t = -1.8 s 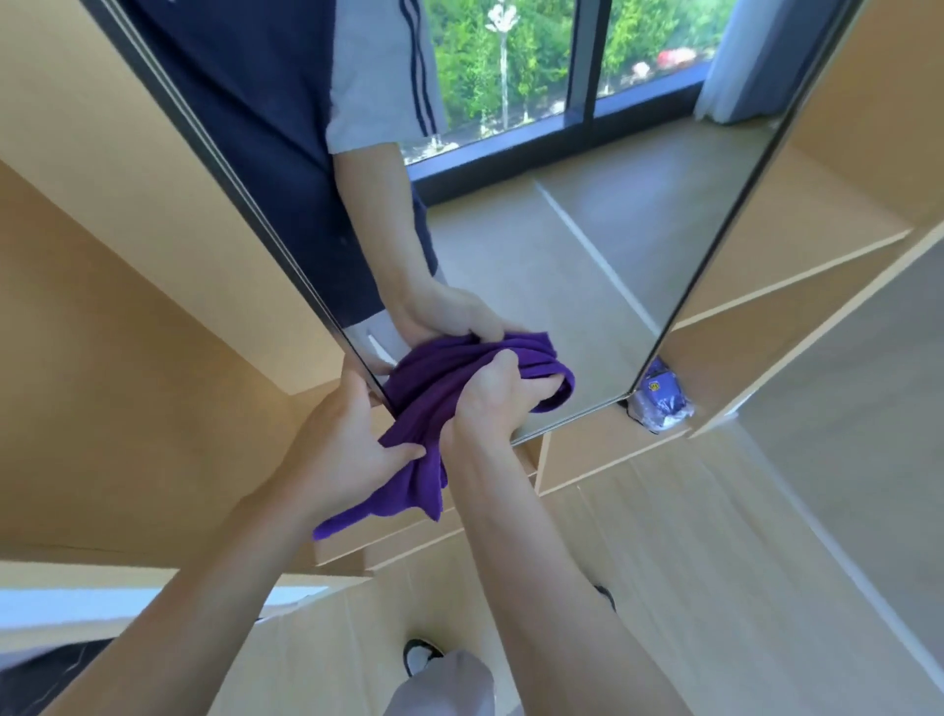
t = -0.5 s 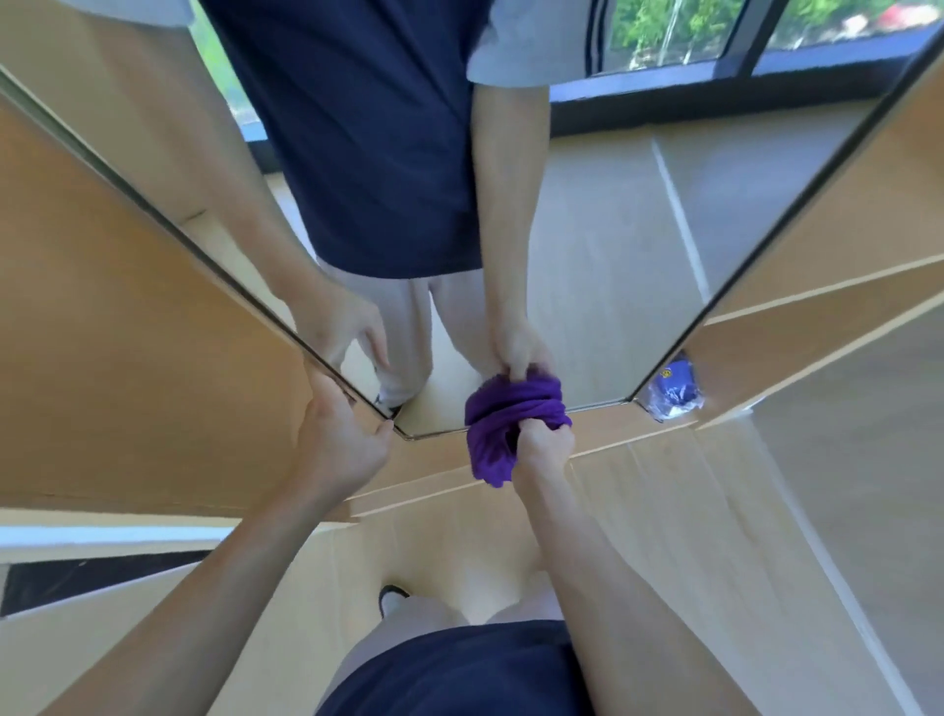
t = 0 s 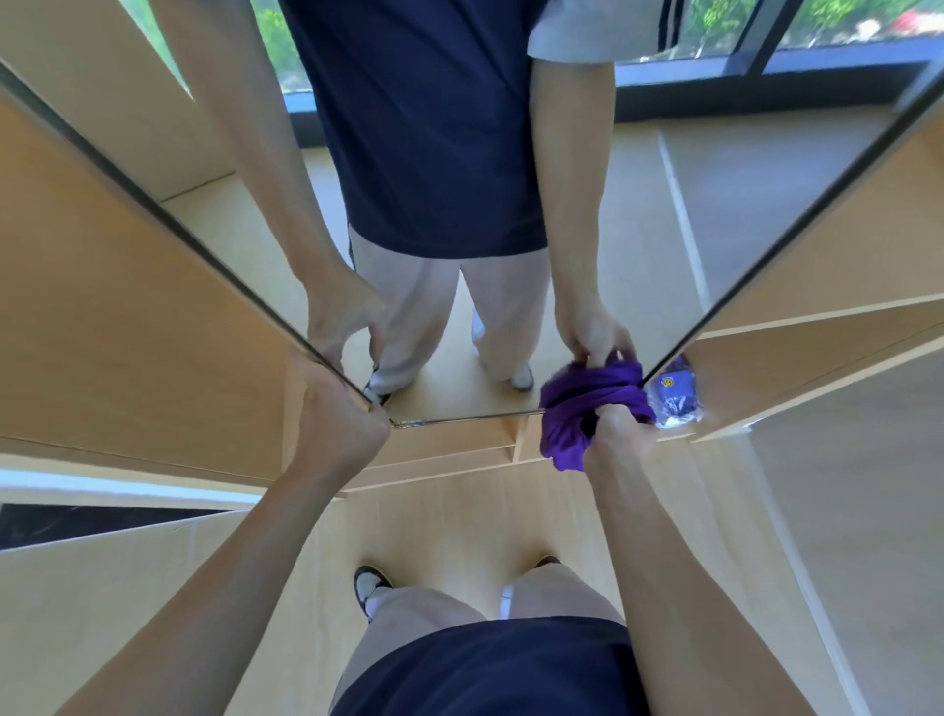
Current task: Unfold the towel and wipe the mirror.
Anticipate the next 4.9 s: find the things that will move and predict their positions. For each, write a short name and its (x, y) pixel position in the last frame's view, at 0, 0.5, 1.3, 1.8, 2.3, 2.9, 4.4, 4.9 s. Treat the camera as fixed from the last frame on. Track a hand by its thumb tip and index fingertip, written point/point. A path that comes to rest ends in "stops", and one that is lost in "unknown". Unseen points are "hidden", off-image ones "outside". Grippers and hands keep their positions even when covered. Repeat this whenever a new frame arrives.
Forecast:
purple towel: (584, 419) (479, 430) (366, 397) (181, 221) hidden hidden hidden hidden
full-length framed mirror: (484, 195) (469, 211) (508, 163) outside hidden hidden hidden hidden
right hand: (601, 417)/(609, 383) (473, 442)/(484, 413) (352, 396)/(373, 389) (183, 246)/(157, 188) unknown

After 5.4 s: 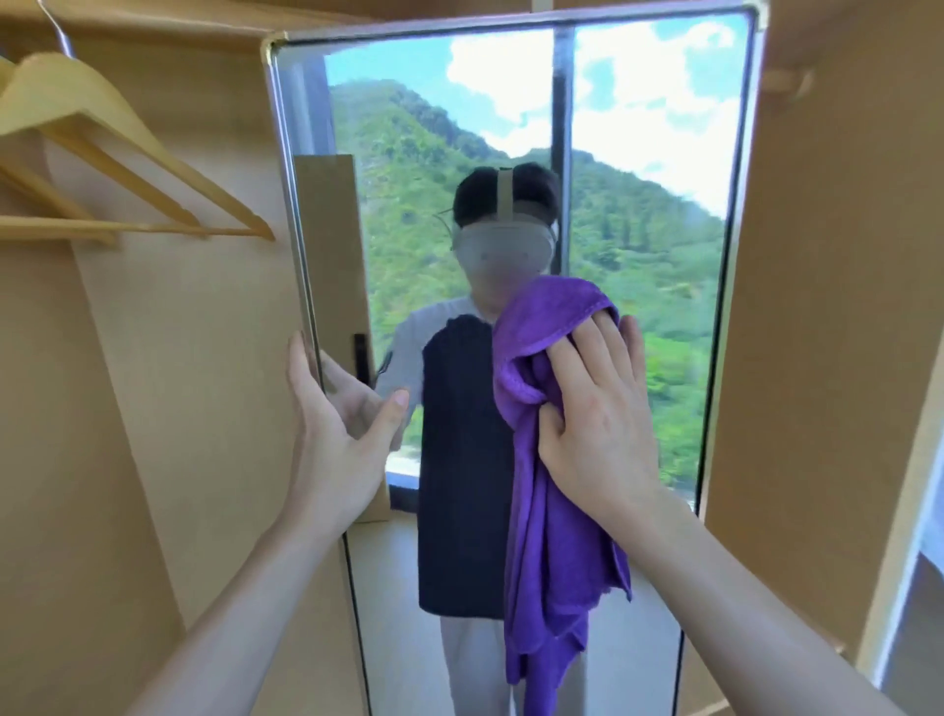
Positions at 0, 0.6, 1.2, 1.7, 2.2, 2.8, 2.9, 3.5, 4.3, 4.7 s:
purple towel: (546, 487) (552, 540) (572, 600) (621, 616) (647, 466) (591, 298) (590, 278) (631, 283) (624, 475) (642, 616)
full-length framed mirror: (509, 406) (495, 424) (521, 436) (519, 456) (509, 426) (496, 394) (498, 371) (502, 340) (497, 379) (506, 455)
left hand: (398, 395)/(298, 342) (397, 416)/(303, 359) (403, 460)/(352, 445) (422, 519)/(349, 515) (414, 541)/(354, 531) (340, 207)/(250, 139) (338, 154)/(246, 67) (350, 79)/outside (377, 282)/(290, 156) (408, 442)/(336, 353)
right hand: (571, 405)/(545, 342) (580, 466)/(560, 421) (590, 539)/(576, 511) (627, 578)/(604, 549) (650, 372)/(650, 313) (562, 137)/(528, 61) (592, 117)/(574, 43) (668, 112)/(679, 69) (650, 402)/(662, 375) (670, 507)/(682, 473)

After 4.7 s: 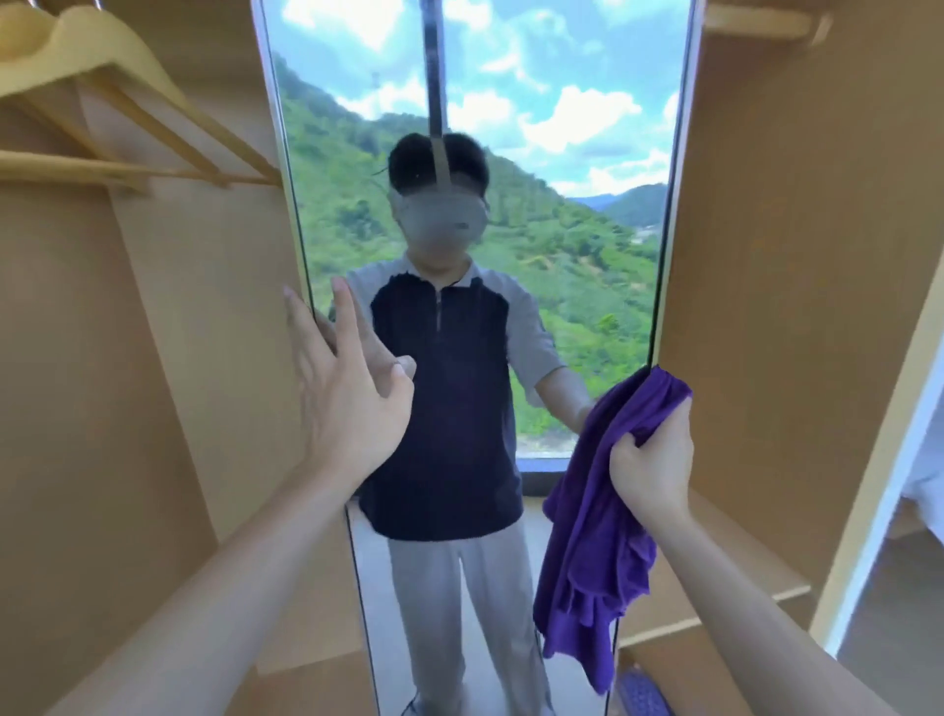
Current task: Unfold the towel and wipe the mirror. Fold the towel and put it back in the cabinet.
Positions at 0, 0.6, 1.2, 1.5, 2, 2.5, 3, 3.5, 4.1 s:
purple towel: (597, 524) (603, 592) (532, 584) (471, 548) (451, 529) (448, 550) (340, 617) (253, 591) (253, 579)
full-length framed mirror: (479, 376) (497, 391) (478, 383) (452, 378) (418, 361) (410, 375) (373, 437) stops
left hand: (397, 366)/(333, 282) (529, 506)/(462, 415) (517, 513)/(458, 401) (484, 491)/(459, 418) (468, 458)/(449, 395) (467, 449)/(449, 400) (316, 604)/(347, 586) (263, 579)/(279, 567) (232, 533)/(268, 540)
right hand: (632, 436)/(642, 404) (644, 524)/(634, 490) (556, 530)/(547, 505) (491, 495)/(490, 468) (478, 475)/(482, 449) (484, 500)/(480, 477) (361, 581)/(356, 547) (293, 549)/(246, 520) (344, 602)/(307, 669)

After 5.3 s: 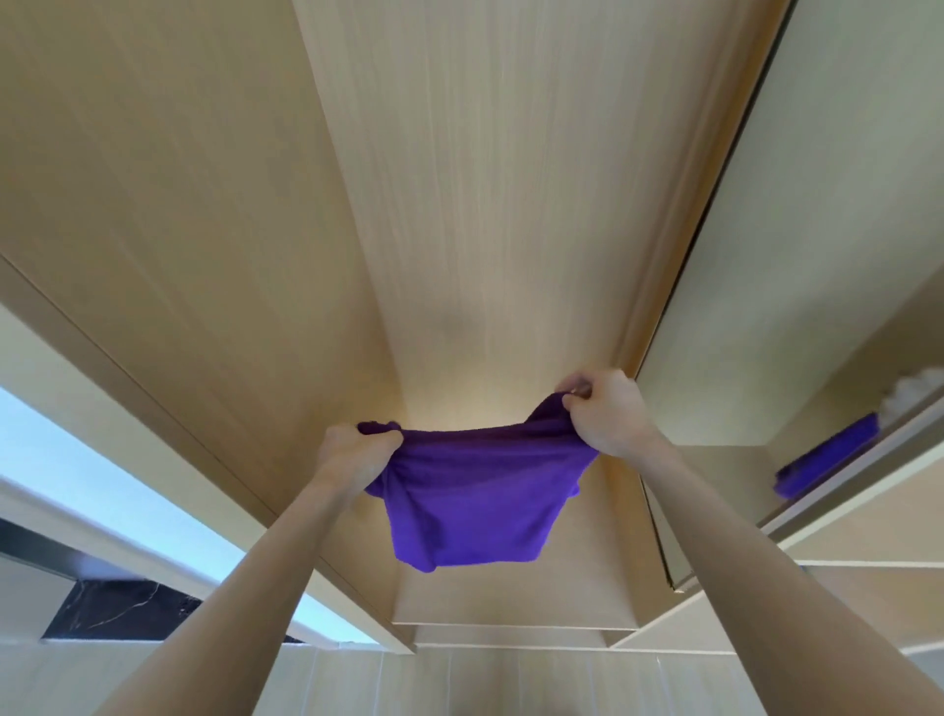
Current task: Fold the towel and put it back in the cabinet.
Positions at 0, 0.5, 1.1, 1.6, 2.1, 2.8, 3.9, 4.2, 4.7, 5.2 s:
purple towel: (475, 487) (505, 508) (503, 419) (503, 435) (482, 390) (483, 384) (519, 431) (508, 407) (516, 430) (488, 392)
left hand: (394, 443)/(394, 448) (393, 508)/(451, 469) (355, 345)/(384, 340) (386, 354)/(397, 318) (358, 303)/(355, 279) (315, 299)/(324, 292) (494, 342)/(512, 324) (509, 322)/(523, 301) (493, 299)/(503, 275) (415, 326)/(443, 312)
right hand: (576, 400)/(555, 399) (611, 370)/(591, 377) (660, 363)/(642, 367) (610, 404)/(631, 386) (671, 342)/(651, 341) (671, 297)/(633, 291) (549, 343)/(518, 324) (543, 304)/(517, 313) (535, 397)/(551, 365) (610, 282)/(598, 292)

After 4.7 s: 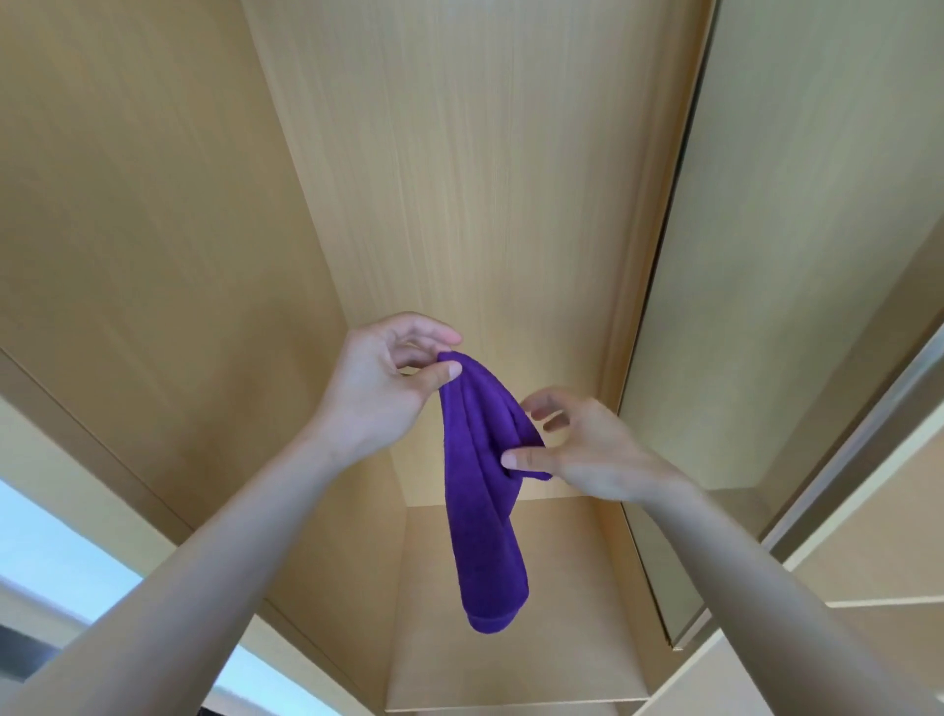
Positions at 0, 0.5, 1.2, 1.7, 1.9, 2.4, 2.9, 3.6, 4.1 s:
purple towel: (484, 487) (460, 451) (400, 498) (507, 286) (551, 366) (527, 447) (499, 459) (500, 435) (499, 452)
left hand: (455, 366)/(460, 346) (389, 394)/(414, 379) (343, 394)/(342, 393) (391, 146)/(381, 150) (535, 391)/(539, 382) (488, 413)/(492, 413) (454, 412)/(463, 395) (456, 379)/(463, 365) (465, 458)/(461, 449)
right hand: (501, 455)/(517, 422) (562, 345)/(553, 354) (469, 445)/(455, 450) (559, 147)/(549, 176) (569, 371)/(567, 373) (574, 412)/(579, 432) (558, 397)/(569, 390) (571, 372)/(560, 360) (548, 444)/(545, 435)

